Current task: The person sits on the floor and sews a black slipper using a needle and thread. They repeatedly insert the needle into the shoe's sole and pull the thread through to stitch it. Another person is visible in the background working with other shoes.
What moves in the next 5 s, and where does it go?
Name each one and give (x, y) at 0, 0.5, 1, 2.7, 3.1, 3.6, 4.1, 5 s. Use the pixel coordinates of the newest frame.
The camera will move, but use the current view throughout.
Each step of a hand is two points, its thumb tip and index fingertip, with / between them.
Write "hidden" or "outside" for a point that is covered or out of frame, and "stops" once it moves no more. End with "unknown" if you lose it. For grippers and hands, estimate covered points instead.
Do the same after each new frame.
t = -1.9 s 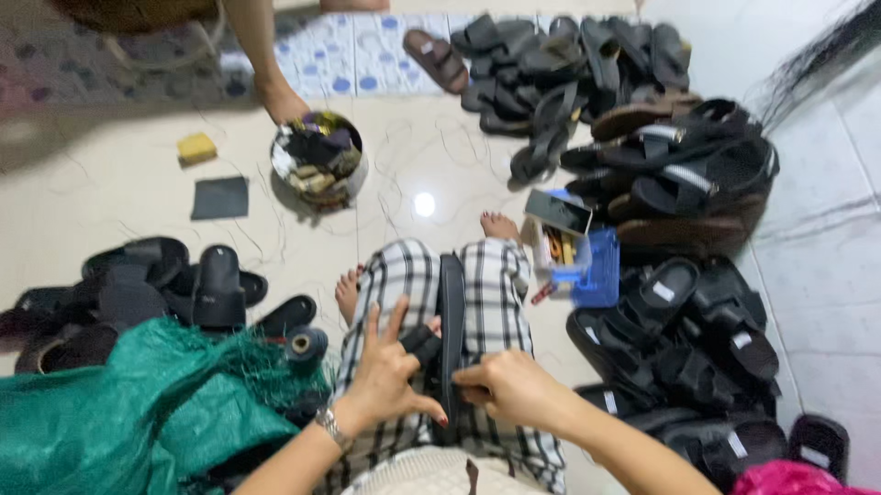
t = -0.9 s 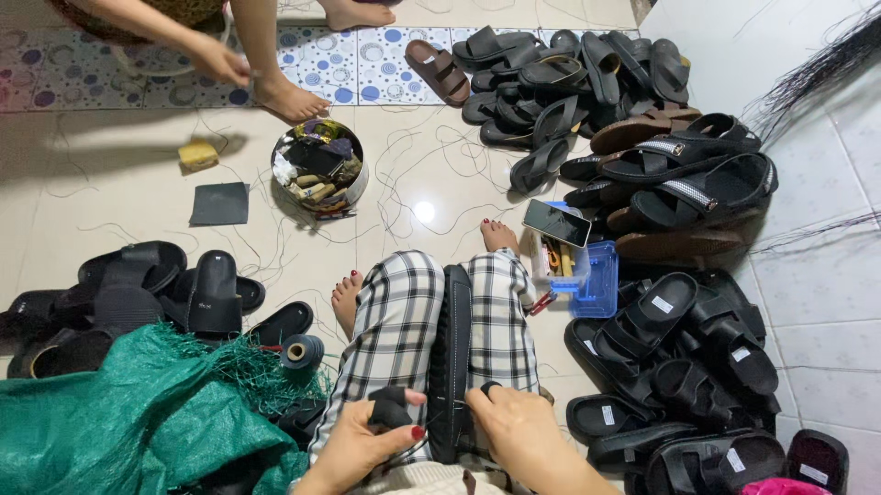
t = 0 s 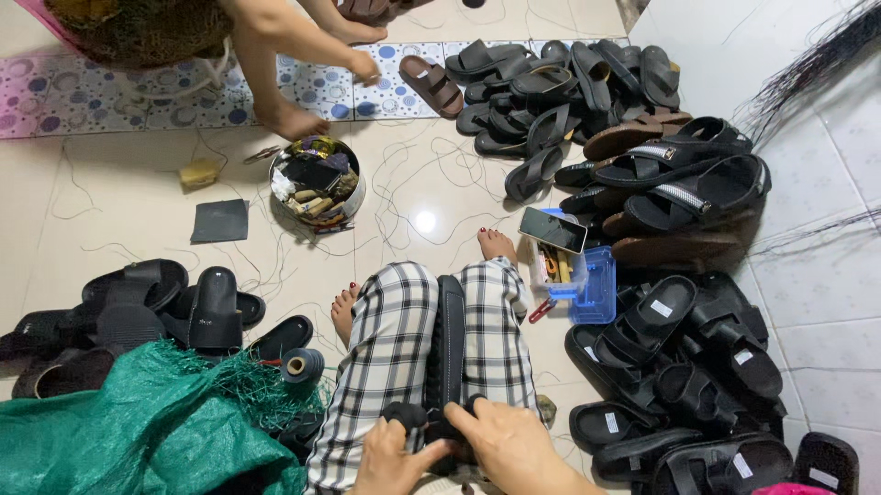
sewing awl with wooden handle: (488, 421) (525, 428) (504, 415) (498, 425) hidden hidden hidden hidden
left hand: (447, 451)/(408, 430) (451, 440)/(426, 383) (449, 433)/(427, 379) (452, 441)/(436, 385) unknown
right hand: (469, 434)/(454, 410) (493, 450)/(499, 406) (471, 436)/(472, 395) (473, 438)/(474, 438) (479, 265)/(477, 262) (479, 253)/(481, 247) (507, 422)/(503, 409) (491, 417)/(473, 388)

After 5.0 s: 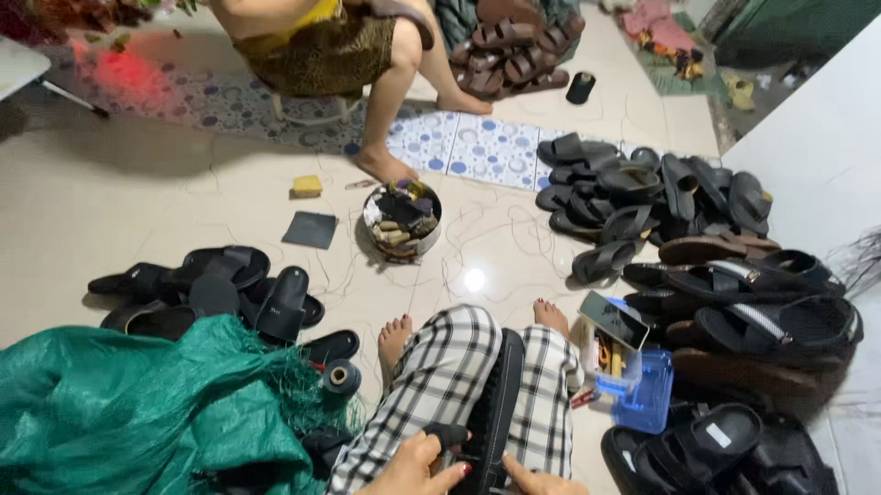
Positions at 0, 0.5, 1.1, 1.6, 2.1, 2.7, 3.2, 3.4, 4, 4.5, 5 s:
sewing awl with wooden handle: hidden hidden (510, 482) (515, 487) (515, 491) (514, 492) (514, 492) (512, 493) outside (529, 477) (572, 425)
strand of sewing thread: hidden hidden hidden hidden (471, 457) (469, 458) (471, 458) (471, 461) outside (470, 461) (498, 456)
left hand: (463, 464)/(466, 433) (453, 452)/(470, 426) (462, 471)/(465, 442) (465, 469)/(437, 470) (463, 470)/(447, 462) (462, 471)/(433, 471) (463, 473)/(468, 438) (465, 473)/(468, 441) (324, 391)/(331, 379) (451, 483)/(419, 486) (466, 480)/(429, 482)

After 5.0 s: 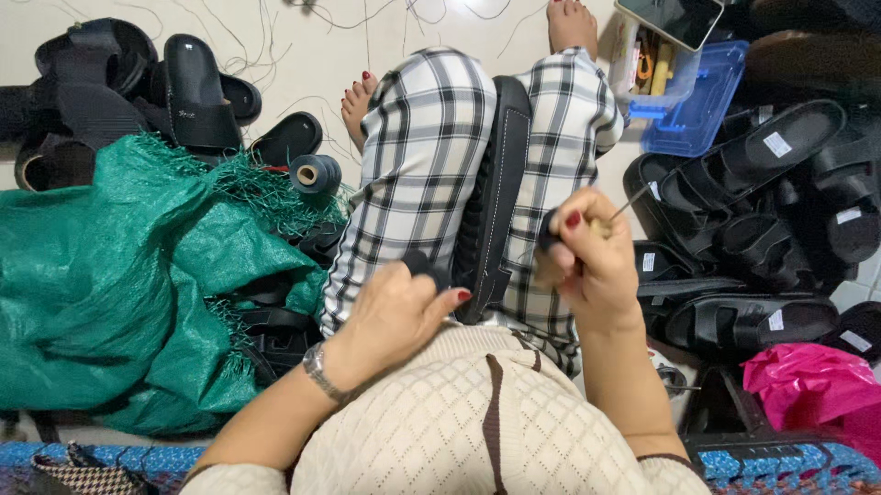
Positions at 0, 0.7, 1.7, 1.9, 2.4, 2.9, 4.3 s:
black slipper with white stitching: (493, 201) (488, 192) (501, 190) (502, 182) (507, 178) (503, 199) (504, 191)
sewing awl with wooden handle: (600, 226) (546, 293) (536, 283) (528, 280) (517, 278) (535, 286) (589, 287)
strand of sewing thread: (498, 272) (461, 271) (469, 275) (469, 277) (470, 282) (470, 287) (511, 271)
left hand: (463, 300)/(422, 303) (419, 266)/(383, 183) (483, 318)/(485, 209) (486, 303)/(467, 227) (489, 303)/(464, 232) (463, 290)/(442, 280) (502, 297)/(479, 228)
right hand: (569, 217)/(562, 228) (552, 295)/(522, 256) (558, 302)/(510, 261) (541, 302)/(503, 261) (533, 296)/(505, 260) (543, 294)/(531, 274) (559, 318)/(556, 321)

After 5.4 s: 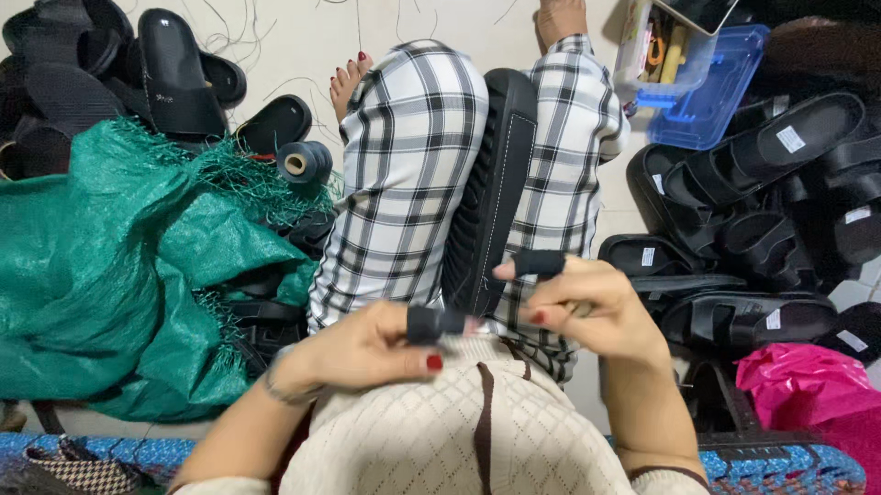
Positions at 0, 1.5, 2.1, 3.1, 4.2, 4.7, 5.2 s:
black slipper with white stitching: (490, 193) (490, 193) (508, 198) (512, 189) (499, 196) (502, 194) (489, 202)
sewing awl with wooden handle: (578, 308) (534, 299) (525, 286) (517, 279) (585, 310) (558, 287) (742, 283)
strand of sewing thread: (485, 285) (456, 268) (456, 281) hidden (491, 278) (497, 282) (488, 275)
left hand: (442, 358)/(460, 338) (48, 227)/outside (464, 326)/(477, 201) (473, 321)/(475, 203) (476, 307)/(448, 250) (490, 310)/(475, 243) (325, 237)/(299, 228)
right hand: (527, 305)/(521, 316) (544, 308)/(514, 270) (543, 297)/(500, 264) (530, 292)/(496, 264) (610, 351)/(572, 297) (523, 291)/(530, 273) (761, 256)/(757, 251)

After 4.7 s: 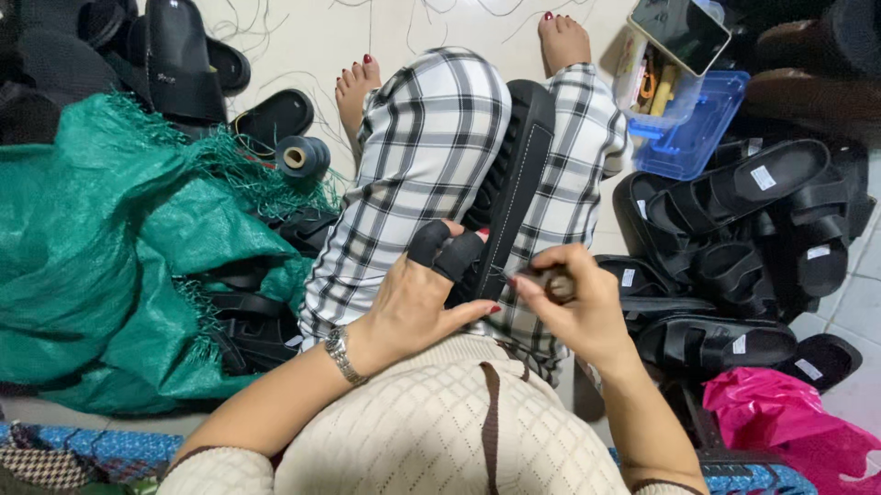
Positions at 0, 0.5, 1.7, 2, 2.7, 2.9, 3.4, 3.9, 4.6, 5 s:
black slipper with white stitching: (511, 193) (497, 200) (502, 193) (489, 214) (470, 230) (470, 230) (490, 223) (494, 224) stops
sewing awl with wooden handle: (559, 286) (731, 290) (526, 241) (493, 266) (594, 268) (573, 254) (578, 277) (545, 287) (521, 289) (511, 293)
strand of sewing thread: (501, 276) (495, 268) hidden hidden hidden hidden (469, 283) stops
left hand: (494, 303)/(485, 236) (332, 221)/(308, 209) (471, 317)/(432, 302) (469, 332)/(446, 289) (312, 221)/(298, 173) (434, 320)/(427, 197) (475, 330)/(489, 213) (470, 334)/(486, 213) (479, 326)/(489, 210) (442, 323)/(423, 319)
right hand: (524, 288)/(532, 271) (750, 266)/(746, 261) (497, 231)/(544, 178) (467, 263)/(522, 185) (595, 268)/(597, 255) (574, 266)/(576, 251) (588, 285)/(575, 246) (539, 310)/(508, 275) (530, 321)/(499, 272) (513, 301)/(519, 293)

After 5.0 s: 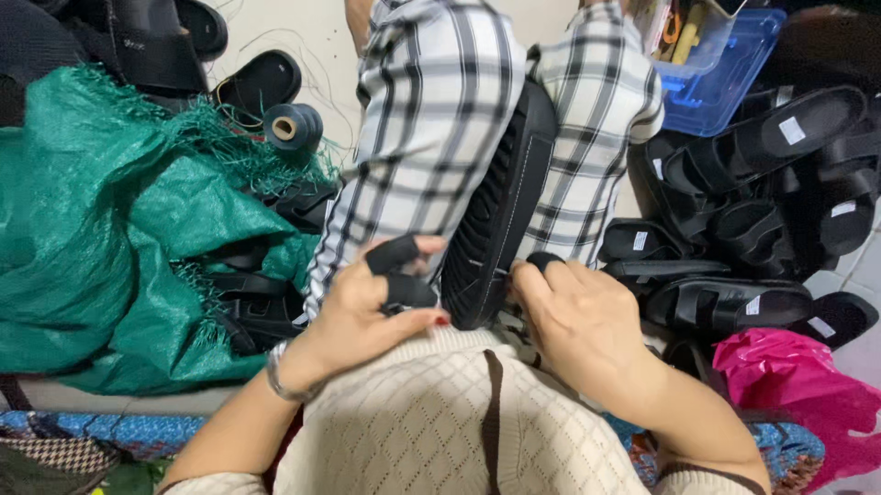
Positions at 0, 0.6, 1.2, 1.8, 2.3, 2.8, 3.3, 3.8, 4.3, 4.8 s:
black slipper with white stitching: (501, 203) (500, 203) (503, 204) (488, 216) (499, 213) (495, 208) (498, 211) (504, 207) (499, 217) (499, 213)
sewing awl with wooden handle: (515, 279) (527, 297) (604, 316) (840, 274) (603, 273) (639, 231) (549, 272) (534, 271) (513, 265) (508, 273)
strand of sewing thread: (465, 268) (489, 274) (519, 293) (494, 281) (500, 284) (481, 267) (472, 267) (470, 265) (469, 271) (476, 258)
left hand: (442, 316)/(423, 312) (485, 316)/(447, 279) (494, 319)/(481, 229) (269, 214)/(255, 189) (468, 308)/(471, 260) (321, 264)/(298, 266) (465, 315)/(482, 189) (485, 318)/(492, 198) (455, 281)/(439, 268) (487, 308)/(471, 282)
right hand: (517, 288)/(524, 279) (568, 325)/(531, 287) (571, 331)/(556, 335) (797, 261)/(840, 221) (562, 281)/(550, 287) (616, 235)/(617, 195) (547, 285)/(515, 255) (551, 299)/(513, 256) (527, 278)/(530, 277) (529, 283)/(519, 274)

